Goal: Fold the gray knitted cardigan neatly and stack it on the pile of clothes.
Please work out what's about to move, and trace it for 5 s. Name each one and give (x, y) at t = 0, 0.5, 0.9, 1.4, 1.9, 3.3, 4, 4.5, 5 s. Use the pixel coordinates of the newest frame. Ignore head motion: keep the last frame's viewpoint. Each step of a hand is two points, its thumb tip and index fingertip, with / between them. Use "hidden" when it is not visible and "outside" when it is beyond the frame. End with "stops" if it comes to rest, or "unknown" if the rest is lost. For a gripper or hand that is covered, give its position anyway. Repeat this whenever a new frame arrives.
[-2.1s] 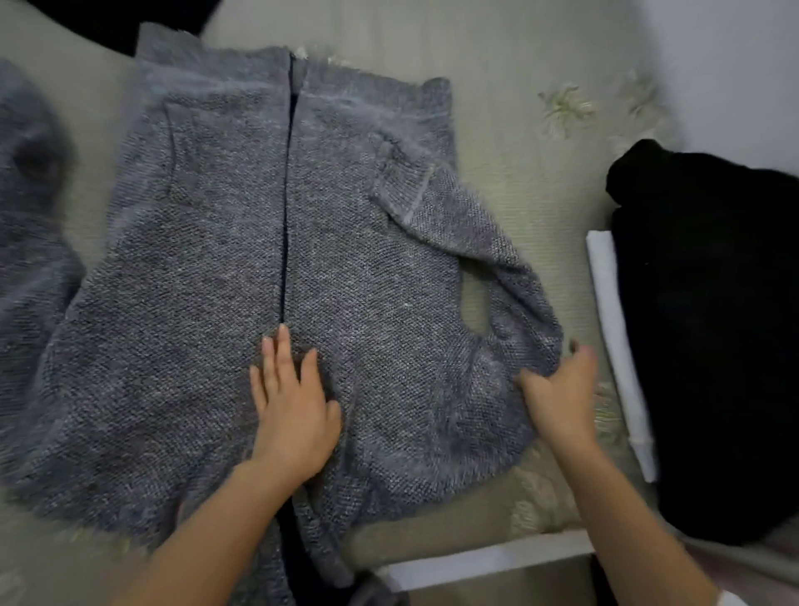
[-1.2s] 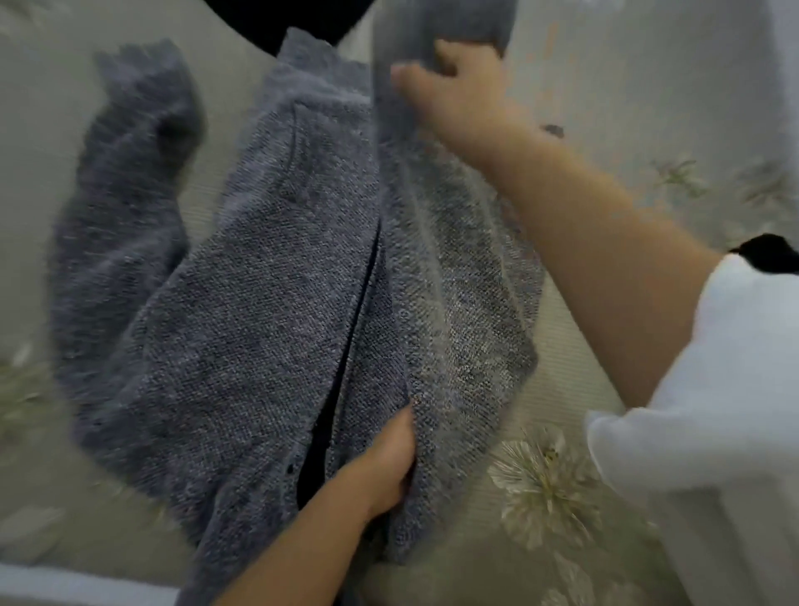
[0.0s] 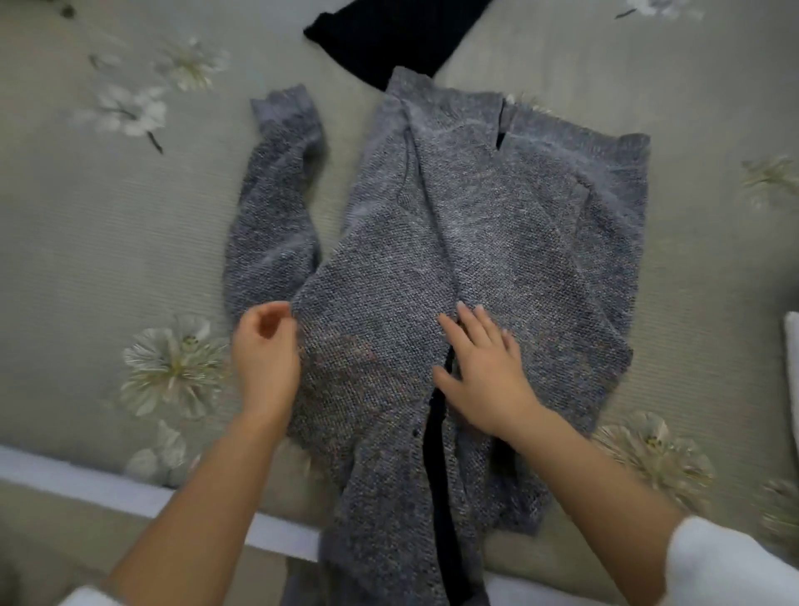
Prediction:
gray knitted cardigan: (449, 294) (422, 265) (409, 259) (370, 219) (448, 274) (449, 315) (451, 370) (459, 288) (454, 284)
left hand: (289, 320)/(293, 306) (235, 226)/(239, 230) (137, 216)/(173, 230) (358, 180)/(364, 147) (393, 360)/(422, 307) (361, 464)/(377, 413) (361, 505)/(382, 487) (414, 377)/(427, 321) (443, 344)/(463, 292)
right hand: (430, 358)/(441, 305) (356, 298)/(383, 257) (321, 304)/(353, 261) (444, 254)/(439, 253) (526, 233)/(568, 284) (520, 563)/(530, 536) outside/(523, 587) (475, 385)/(492, 336) (467, 373)/(486, 331)

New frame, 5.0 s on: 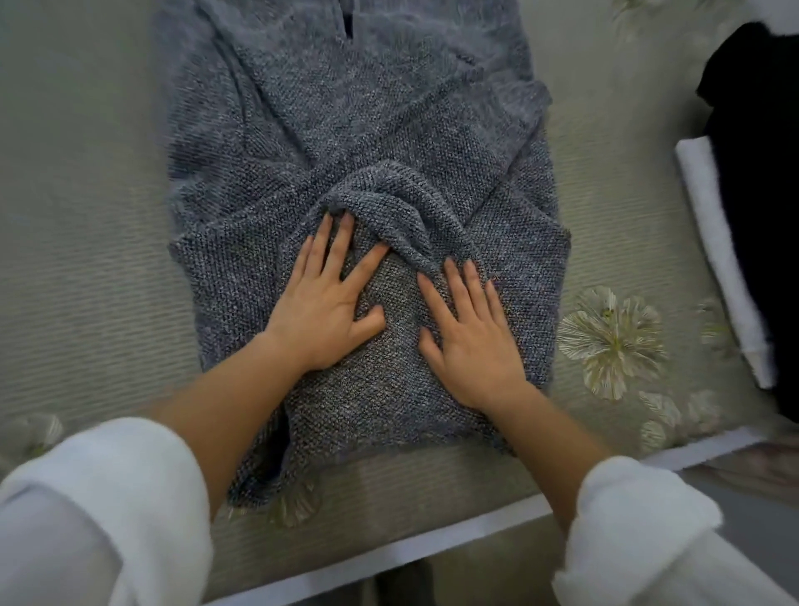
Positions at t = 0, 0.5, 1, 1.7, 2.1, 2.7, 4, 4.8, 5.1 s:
gray knitted cardigan: (368, 231) (377, 229) (403, 244) (503, 570) (440, 361) (420, 307) (468, 333) hidden outside
left hand: (384, 307)/(382, 236) (373, 466)/(374, 378) (339, 457)/(371, 403) outside (334, 219)/(314, 193) (389, 268)/(379, 217) (272, 354)/(259, 352) outside outside
right hand: (421, 327)/(423, 271) (453, 475)/(449, 391) (522, 434)/(482, 388) (667, 581)/(667, 544) (526, 228)/(530, 214) (473, 235)/(484, 189) (589, 331)/(591, 315) outside outside

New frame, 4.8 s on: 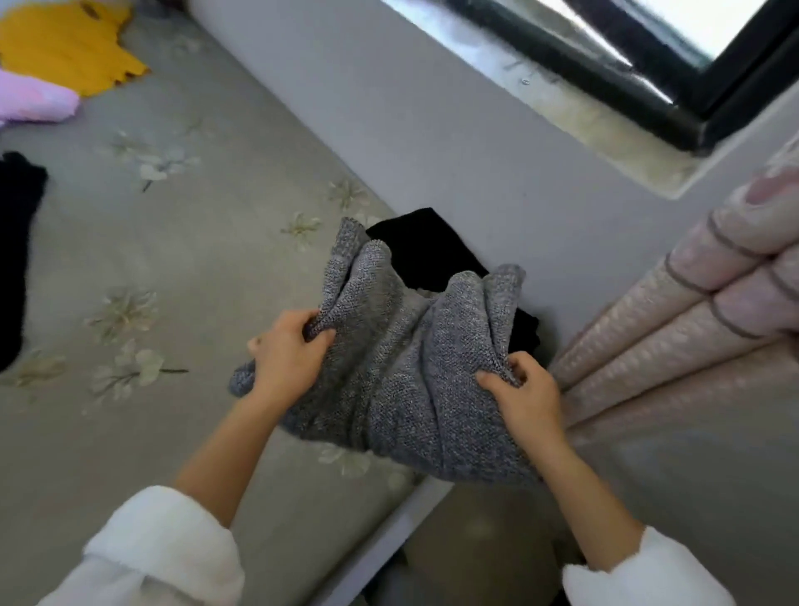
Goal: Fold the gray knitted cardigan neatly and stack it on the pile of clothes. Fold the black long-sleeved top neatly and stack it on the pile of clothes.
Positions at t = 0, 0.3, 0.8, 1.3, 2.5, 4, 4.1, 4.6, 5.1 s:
gray knitted cardigan: (399, 362) (455, 264) (446, 294) (446, 295) (389, 287) stops
black long-sleeved top: (12, 244) (12, 244) (12, 244) (12, 244) (12, 244) (74, 310) (87, 331) (175, 504) (203, 486)
left hand: (332, 324)/(329, 323) (396, 191)/(393, 180) (435, 311)/(419, 278) (429, 321)/(416, 291) outside outside outside outside (36, 548)/(34, 548)
right hand: (478, 371)/(489, 376) (519, 299)/(528, 304) (500, 346)/(508, 363) (493, 354)/(521, 339) outside (34, 460)/(18, 436) (46, 492)/(27, 474) unknown

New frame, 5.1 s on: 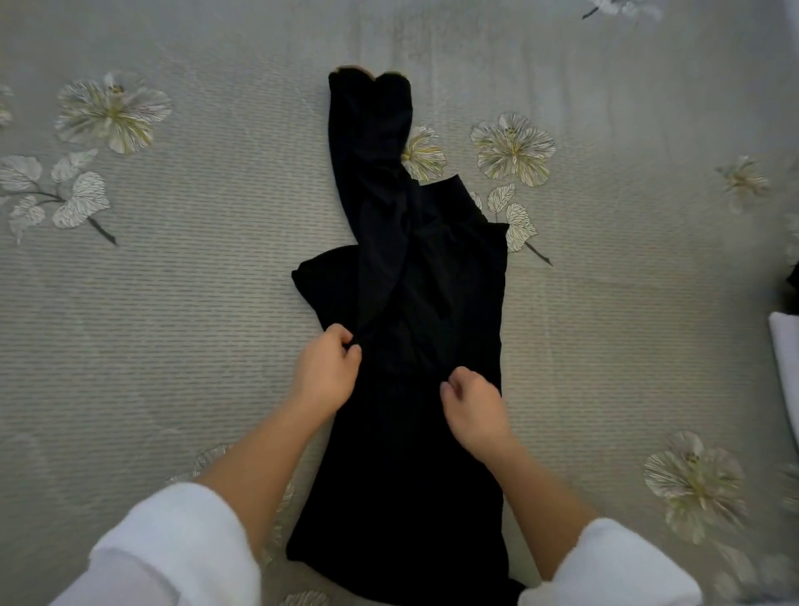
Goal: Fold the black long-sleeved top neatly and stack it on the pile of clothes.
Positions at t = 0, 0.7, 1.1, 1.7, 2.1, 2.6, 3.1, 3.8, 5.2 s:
black long-sleeved top: (412, 362) (415, 403) (409, 415) (431, 429) (459, 449) (482, 530) outside hidden (754, 171)
left hand: (355, 341)/(350, 340) (376, 357)/(344, 319) (247, 412)/(235, 387) (312, 397)/(305, 333) (373, 456)/(377, 458) (325, 444)/(347, 416) outside/(521, 551) unknown
right hand: (445, 379)/(451, 396) (463, 335)/(487, 324) (548, 345)/(542, 350) (590, 383)/(619, 383) (430, 371)/(420, 399) (471, 387)/(491, 434) unknown

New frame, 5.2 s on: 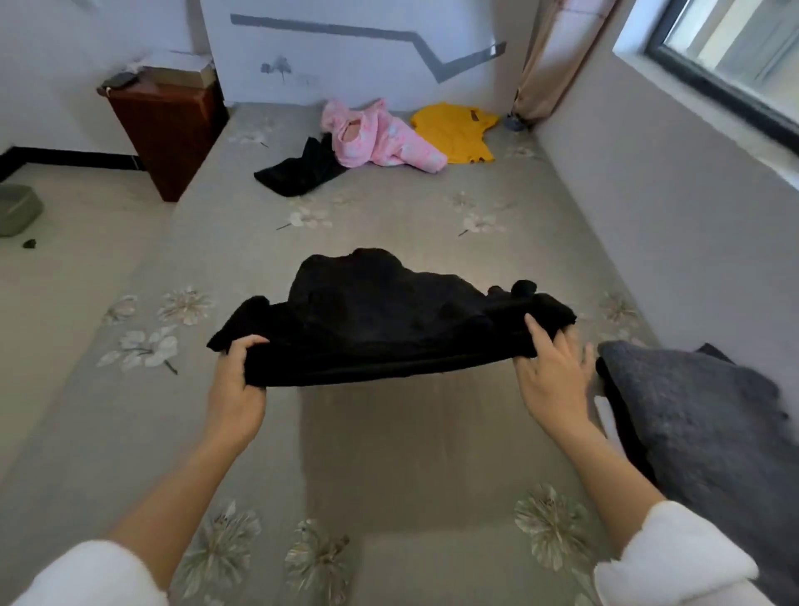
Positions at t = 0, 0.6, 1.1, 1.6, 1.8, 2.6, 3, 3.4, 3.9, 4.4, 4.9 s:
black long-sleeved top: (387, 325) (383, 431) (383, 426) (379, 437) (380, 437) (375, 429) (399, 437) (404, 435) (386, 442) (385, 439) (376, 435)
left hand: (253, 371)/(268, 339) (317, 534)/(303, 506) (348, 578)/(366, 551) (372, 574)/(337, 552) (350, 578)/(320, 582) (475, 479)/(453, 451) (479, 478)/(453, 451) (491, 497)/(478, 467) (494, 539)/(494, 518) (318, 392)/(310, 399) (322, 363)/(321, 355)
right hand: (518, 348)/(531, 312) (464, 506)/(465, 487) (454, 551)/(440, 539) (407, 579)/(426, 563) (423, 572)/(428, 566) (500, 409)/(516, 400) (574, 450)/(561, 439) (483, 380)/(496, 350) (421, 435)/(413, 402) (418, 420)/(420, 393) (429, 408)/(433, 402)

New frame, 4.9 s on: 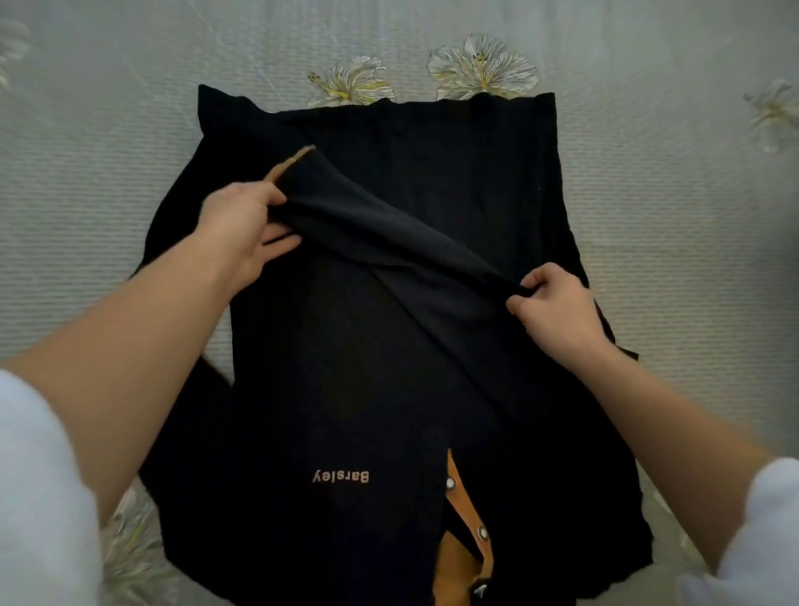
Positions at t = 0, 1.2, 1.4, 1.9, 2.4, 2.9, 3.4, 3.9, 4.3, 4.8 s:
black long-sleeved top: (406, 350) (404, 347) (364, 371) (420, 364) (431, 364) (426, 364) (419, 360) (426, 367) (430, 377) (430, 401)
left hand: (282, 198)/(279, 180) outside outside (335, 434)/(289, 354) (248, 527)/(245, 460) (269, 570)/(300, 507) (282, 542)/(285, 449) (270, 598)/(296, 512) outside/(305, 555) outside/(309, 605)
right hand: (510, 297)/(519, 286) (342, 342)/(345, 283) (337, 336)/(350, 285) (486, 245)/(451, 253) (518, 226)/(517, 208) (549, 251)/(549, 233) (494, 223)/(502, 203) (571, 246)/(572, 241) (576, 270)/(586, 234) outside/(557, 572)

